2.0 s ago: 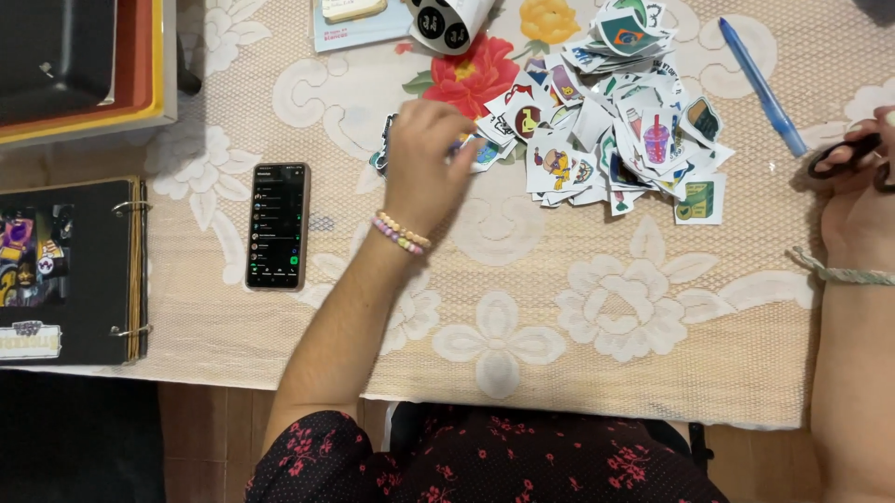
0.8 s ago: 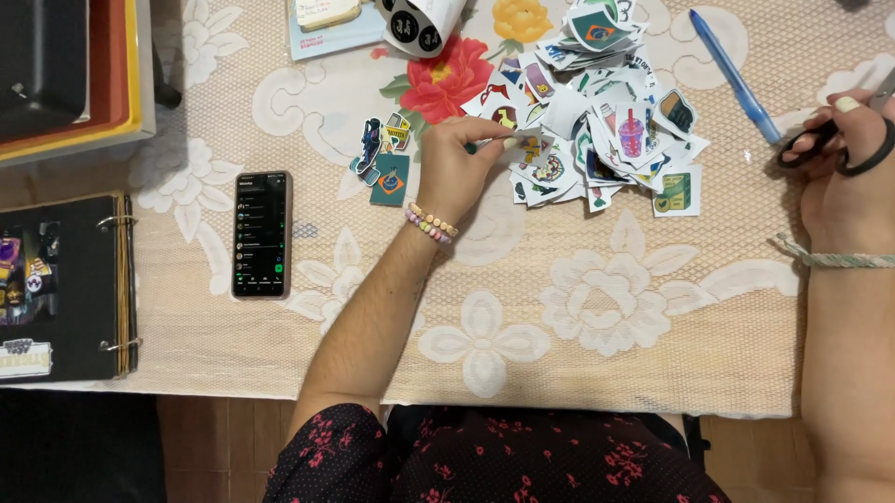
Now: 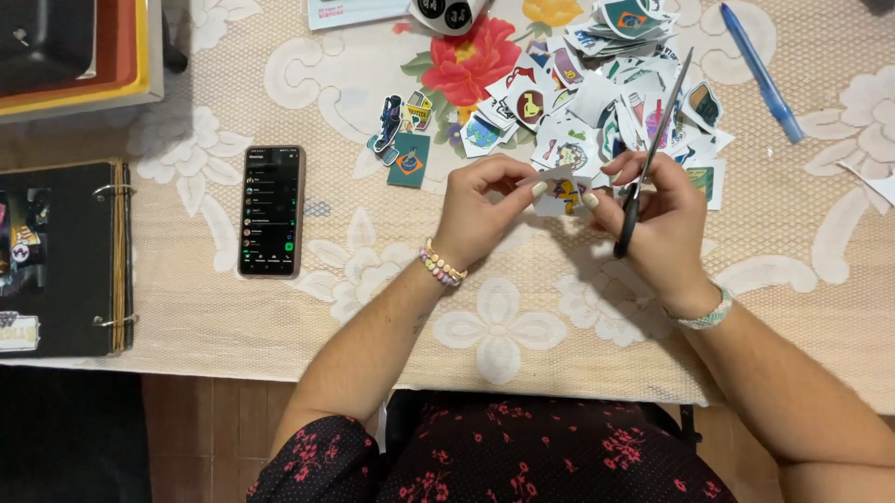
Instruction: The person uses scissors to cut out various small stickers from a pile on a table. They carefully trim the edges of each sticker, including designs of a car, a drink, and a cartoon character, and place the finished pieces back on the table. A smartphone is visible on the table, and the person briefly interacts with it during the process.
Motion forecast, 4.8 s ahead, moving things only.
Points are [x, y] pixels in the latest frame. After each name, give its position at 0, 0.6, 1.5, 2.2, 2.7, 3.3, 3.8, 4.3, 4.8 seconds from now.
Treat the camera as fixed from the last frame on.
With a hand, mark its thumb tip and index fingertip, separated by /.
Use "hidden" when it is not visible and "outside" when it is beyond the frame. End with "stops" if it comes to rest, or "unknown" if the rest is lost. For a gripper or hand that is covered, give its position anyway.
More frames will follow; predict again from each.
black-handled scissors: [647, 165] [694, 158] [695, 184] [681, 195] [642, 202] [647, 197] [648, 194] [643, 199] [636, 206]
purple Uno card sticker: hidden [613, 173] [597, 185] [609, 184] [620, 167] stops
yellow and purple cartoon character sticker: [564, 193] [555, 166] [574, 151] stops
left hand: [541, 186]/[542, 175] [536, 166]/[529, 142] [619, 170]/[606, 170] [632, 186]/[622, 204] [644, 170]/[624, 191] [639, 173]/[622, 195] [633, 172]/[617, 194] [646, 176]/[628, 196] [649, 184]/[631, 187]
right hand: [584, 195]/[616, 181] [632, 180]/[657, 176] [621, 196]/[654, 200] [611, 206]/[644, 210] [589, 234]/[611, 226] [594, 220]/[615, 221] [594, 220]/[615, 221] [597, 227]/[614, 227] [589, 241]/[604, 238]

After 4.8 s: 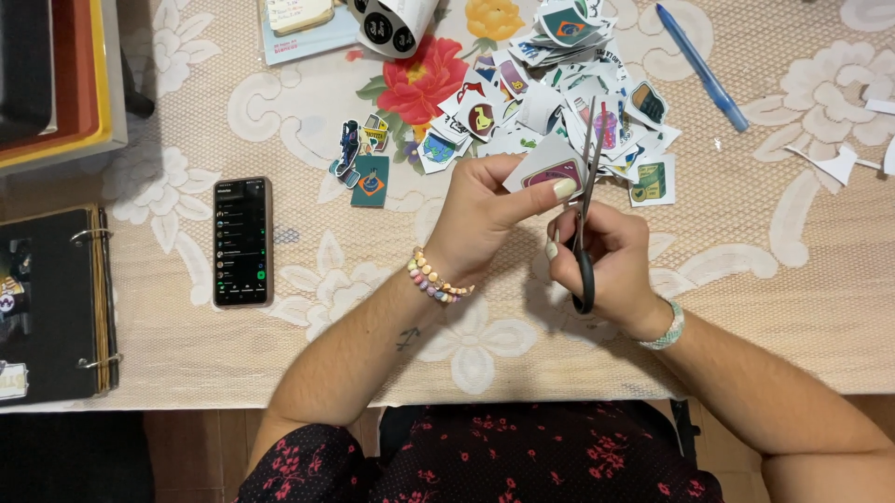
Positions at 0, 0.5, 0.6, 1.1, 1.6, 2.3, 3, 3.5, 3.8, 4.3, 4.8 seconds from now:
black-handled scissors: [586, 207] [577, 212] [577, 211] [573, 211] [574, 205] [584, 208] [578, 209] [576, 209] [575, 211] [570, 211] [565, 211]
purple Uno card sticker: [550, 175] [543, 175] [542, 173] [539, 174] [542, 170] [550, 193] [547, 194] [544, 189] [542, 182] [540, 172] [535, 167]
left hand: [579, 187]/[565, 191] [555, 194]/[548, 190] [555, 193]/[548, 189] [557, 192]/[550, 186] [558, 187]/[549, 184] [566, 195]/[555, 206] [562, 200]/[553, 196] [548, 196]/[543, 192] [542, 175]/[537, 178] [548, 156]/[541, 157] [545, 150]/[538, 150]
right hand: [544, 245]/[559, 240] [542, 252]/[555, 249] [542, 253]/[555, 250] [539, 253]/[552, 252] [536, 249]/[549, 248] [544, 244]/[556, 240] [542, 248]/[554, 244] [543, 249]/[554, 247] [542, 251]/[554, 248] [540, 250]/[553, 249] [535, 255]/[545, 253]

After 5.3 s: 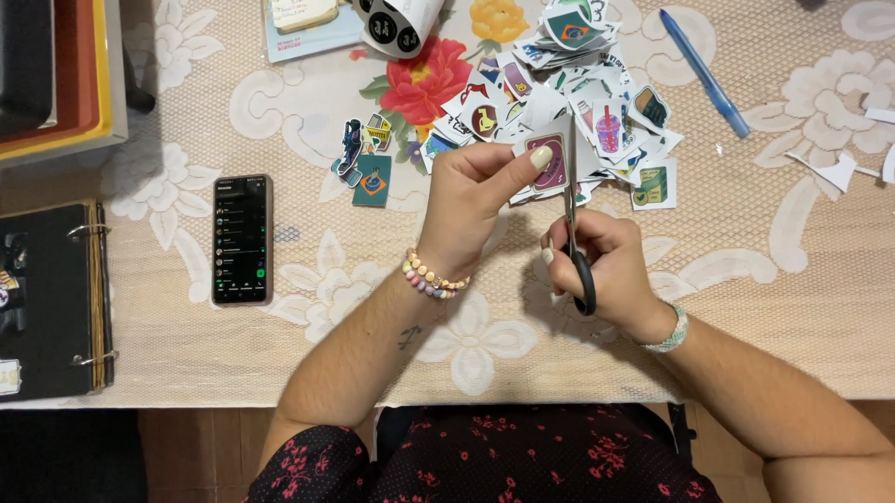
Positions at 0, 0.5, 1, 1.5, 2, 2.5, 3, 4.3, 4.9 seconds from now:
black-handled scissors: [573, 211] [574, 216] [570, 215] [571, 214] [576, 212] [579, 211] [585, 205] [709, 165] [644, 231]
purple Uno card sticker: [545, 162] [549, 178] [548, 178] [548, 179] [553, 190] [558, 197] [563, 198] [609, 202] [627, 203]
left hand: [550, 152]/[550, 157] [549, 172]/[545, 175] [548, 171]/[544, 171] [547, 174]/[543, 174] [548, 186]/[544, 191] [557, 192]/[552, 194] [567, 192]/[563, 192] [610, 213]/[590, 223] [617, 199]/[611, 202]
right hand: [538, 256]/[548, 252] [539, 256]/[550, 253] [535, 258]/[547, 257] [537, 257]/[548, 253] [537, 257]/[548, 253] [538, 252]/[549, 250] [547, 246]/[558, 240] [632, 197]/[664, 197] [578, 272]/[602, 273]

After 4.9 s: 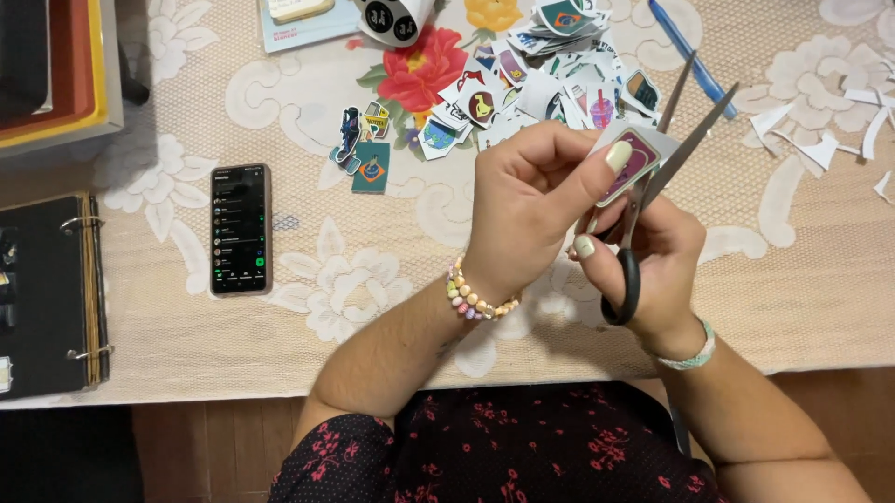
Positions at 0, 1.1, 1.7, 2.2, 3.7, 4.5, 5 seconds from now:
black-handled scissors: [642, 198] [647, 179] [648, 187] [641, 225] [632, 241] [637, 232] [683, 212]
purple Uno card sticker: [628, 163] [626, 163] [625, 161] [605, 182] [596, 200] [602, 212] [650, 180]
left hand: [618, 158]/[612, 165] [612, 158]/[611, 162] [617, 157]/[610, 166] [609, 178]/[601, 179] [608, 199]/[595, 203] [616, 206]/[605, 210] [667, 199]/[656, 217]
right hand: [580, 240]/[602, 243] [585, 220]/[596, 203] [593, 221]/[616, 239] [597, 262]/[614, 266] [599, 290]/[612, 295] [602, 277]/[615, 281] [626, 249]/[647, 263]

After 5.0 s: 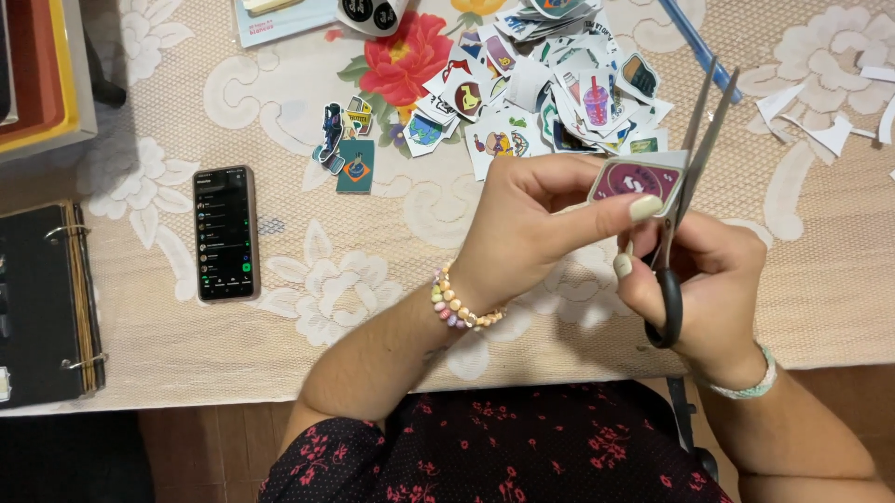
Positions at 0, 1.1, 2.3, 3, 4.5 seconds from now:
black-handled scissors: [677, 214] [654, 226] [646, 234] [645, 224] [660, 224]
purple Uno card sticker: [635, 189] [608, 170] [601, 192] [603, 188] [626, 210]
left hand: [653, 210]/[642, 229] [612, 173]/[616, 167] [614, 185]/[607, 184] [615, 186]/[604, 190] [636, 203]/[624, 220]
right hand: [617, 253]/[639, 268] [604, 274]/[622, 282] [599, 284]/[615, 289] [600, 274]/[614, 280] [619, 267]/[627, 270]

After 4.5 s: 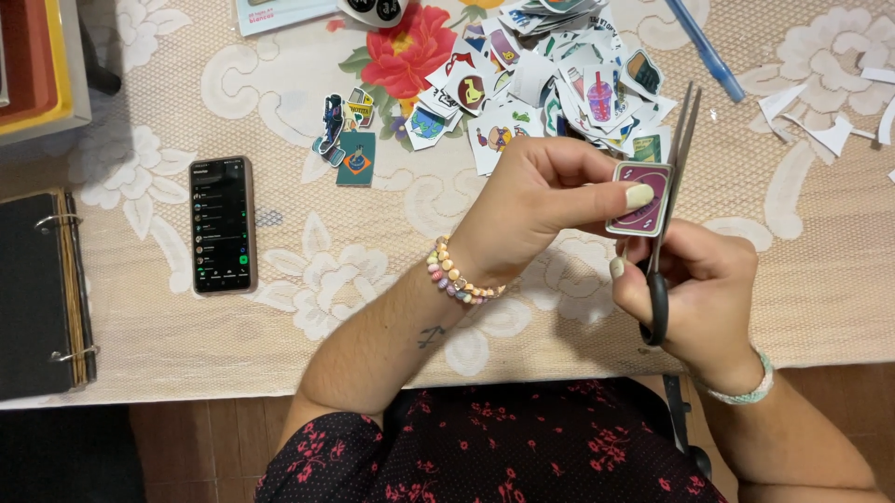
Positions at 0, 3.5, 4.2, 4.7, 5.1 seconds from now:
black-handled scissors: [664, 219] hidden [586, 178] [567, 206] [567, 203]
purple Uno card sticker: [639, 200] [323, 130] stops
yellow and purple cartoon character sticker: [498, 138] [468, 141] [510, 198] [499, 216] [499, 217]
left hand: [645, 196]/[632, 213] [488, 145]/[479, 127] [482, 199]/[484, 179] [260, 185]/[214, 153] [284, 198]/[253, 200]

